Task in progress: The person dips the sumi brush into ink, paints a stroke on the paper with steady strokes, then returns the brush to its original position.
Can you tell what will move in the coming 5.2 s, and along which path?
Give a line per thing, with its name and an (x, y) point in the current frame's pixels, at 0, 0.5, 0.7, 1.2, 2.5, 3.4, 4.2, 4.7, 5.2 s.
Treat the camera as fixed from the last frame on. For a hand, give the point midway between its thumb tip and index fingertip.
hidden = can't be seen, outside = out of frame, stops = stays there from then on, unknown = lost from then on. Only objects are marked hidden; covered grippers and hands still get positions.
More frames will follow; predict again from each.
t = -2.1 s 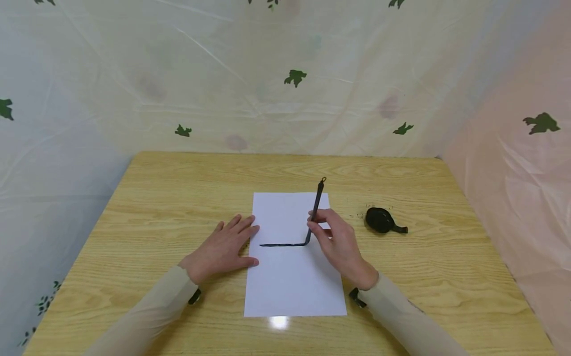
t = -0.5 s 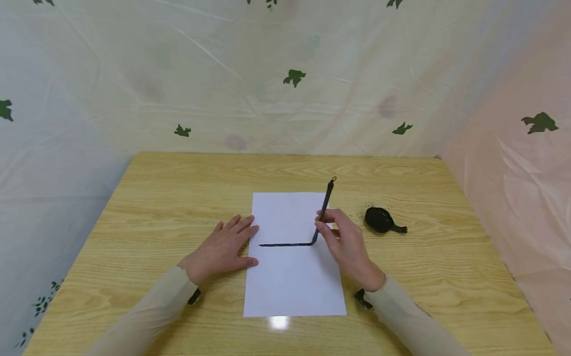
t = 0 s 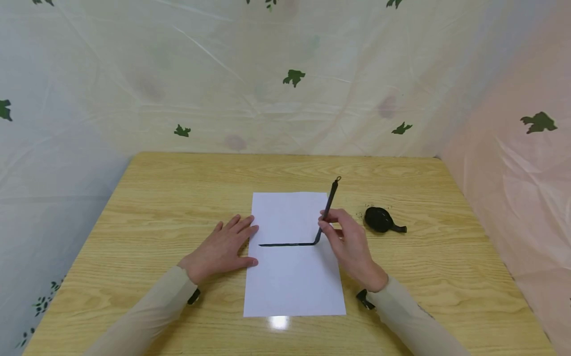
dark sumi calligraphy brush: (327, 210) (330, 209) (332, 208) (336, 208) (342, 208) (367, 206) (417, 203) (442, 203) (447, 203)
right hand: (320, 220) (323, 220) (325, 220) (329, 220) (334, 219) (355, 212) (398, 209) (420, 207) (428, 207)

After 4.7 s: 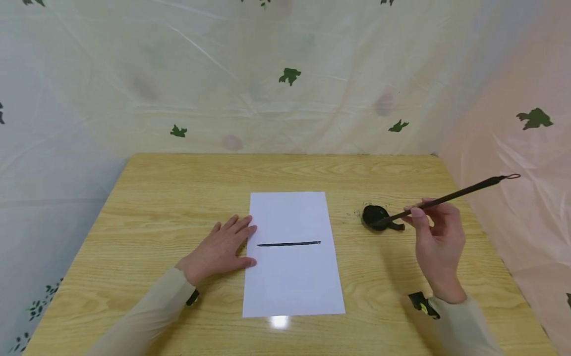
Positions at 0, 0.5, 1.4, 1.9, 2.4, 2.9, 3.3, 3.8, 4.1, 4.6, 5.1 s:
dark sumi calligraphy brush: (439, 201) (444, 201) (436, 208) (426, 218) (406, 233) (394, 241) (388, 248) (385, 251) (385, 253) (389, 253) (394, 254)
right hand: (418, 205) (426, 205) (425, 208) (419, 217) (408, 229) (400, 239) (396, 244) (393, 249) (392, 249) (395, 251) (398, 251)

